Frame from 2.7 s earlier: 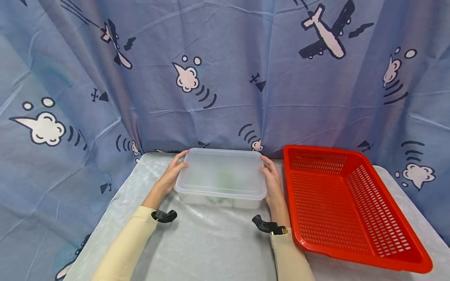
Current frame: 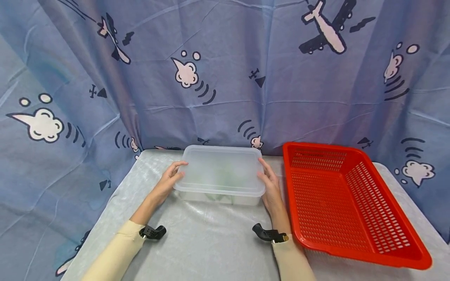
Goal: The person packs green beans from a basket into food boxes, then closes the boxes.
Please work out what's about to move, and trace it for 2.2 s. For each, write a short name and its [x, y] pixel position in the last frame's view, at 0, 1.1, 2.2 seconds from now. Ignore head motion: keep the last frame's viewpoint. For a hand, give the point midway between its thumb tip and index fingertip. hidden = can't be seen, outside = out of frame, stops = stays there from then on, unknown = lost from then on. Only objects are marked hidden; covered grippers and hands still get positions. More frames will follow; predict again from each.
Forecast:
left hand: [194, 168] [194, 157] [195, 160]

